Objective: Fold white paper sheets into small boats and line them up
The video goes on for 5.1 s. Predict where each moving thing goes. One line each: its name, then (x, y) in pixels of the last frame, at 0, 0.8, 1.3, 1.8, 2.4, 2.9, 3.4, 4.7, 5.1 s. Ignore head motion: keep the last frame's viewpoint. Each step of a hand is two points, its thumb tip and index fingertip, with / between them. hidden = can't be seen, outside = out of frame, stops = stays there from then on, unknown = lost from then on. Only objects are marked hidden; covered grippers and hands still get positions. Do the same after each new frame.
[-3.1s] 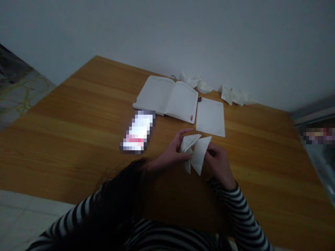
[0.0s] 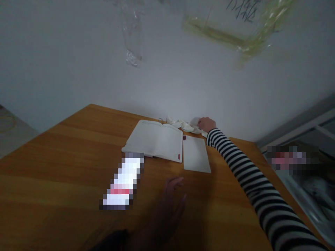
folded white paper boat: (196, 123) (206, 131) stops
white lined paper sheet: (196, 153) (196, 153) (196, 153) (197, 153) (198, 153) (199, 157) (192, 183) stops
left hand: (182, 197)/(182, 181) (182, 196)/(185, 185) (182, 197)/(185, 186) (183, 198)/(186, 187) (184, 200)/(187, 188) (181, 191)/(178, 175) (181, 190)/(181, 192) (177, 183)/(175, 176) (181, 185)/(179, 179)
right hand: (199, 124)/(200, 124) (193, 171)/(189, 165) (193, 170)/(189, 167) (194, 170)/(189, 166) (191, 171)/(188, 165) (200, 168)/(197, 165) (200, 199)/(200, 184) (197, 194)/(193, 193) (200, 194)/(197, 184)

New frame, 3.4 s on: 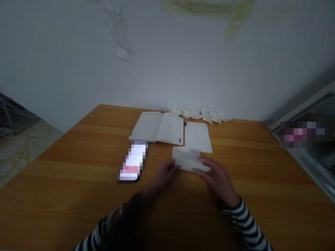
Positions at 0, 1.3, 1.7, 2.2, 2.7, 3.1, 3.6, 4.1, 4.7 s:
white lined paper sheet: (189, 159) (186, 160) (187, 159) (188, 156) (192, 159) (192, 161) (192, 165) stops
left hand: (181, 167)/(182, 169) (175, 159)/(175, 155) (180, 161)/(179, 158) (176, 159)/(178, 157) (180, 164)/(181, 159) (180, 163)/(181, 162) (181, 164)/(181, 161) (178, 162)/(179, 159) (178, 163)/(181, 162)
right hand: (198, 172)/(198, 160) (195, 168)/(192, 168) (198, 168)/(196, 160) (198, 163)/(196, 163) (200, 162)/(202, 160) (201, 164)/(203, 163) (208, 162)/(206, 166) (204, 163)/(204, 168) (207, 162)/(206, 170)

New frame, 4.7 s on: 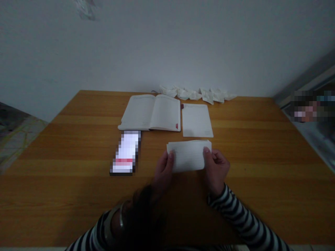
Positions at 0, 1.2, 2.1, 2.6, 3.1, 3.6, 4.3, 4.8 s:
white lined paper sheet: (189, 155) (189, 157) (188, 158) (188, 158) (189, 158) (185, 172) (184, 163) (179, 156)
left hand: (174, 152)/(178, 151) (174, 151)/(180, 155) (170, 151)/(174, 160) (170, 151)/(174, 161) (174, 152)/(177, 159) (183, 158)/(186, 154) (177, 152)/(180, 153) (168, 147)/(168, 149)
right hand: (207, 149)/(206, 157) (206, 149)/(206, 160) (207, 149)/(208, 154) (208, 149)/(209, 154) (208, 148)/(212, 146) (196, 152)/(201, 156) (190, 155)/(191, 145) (188, 157)/(187, 159)

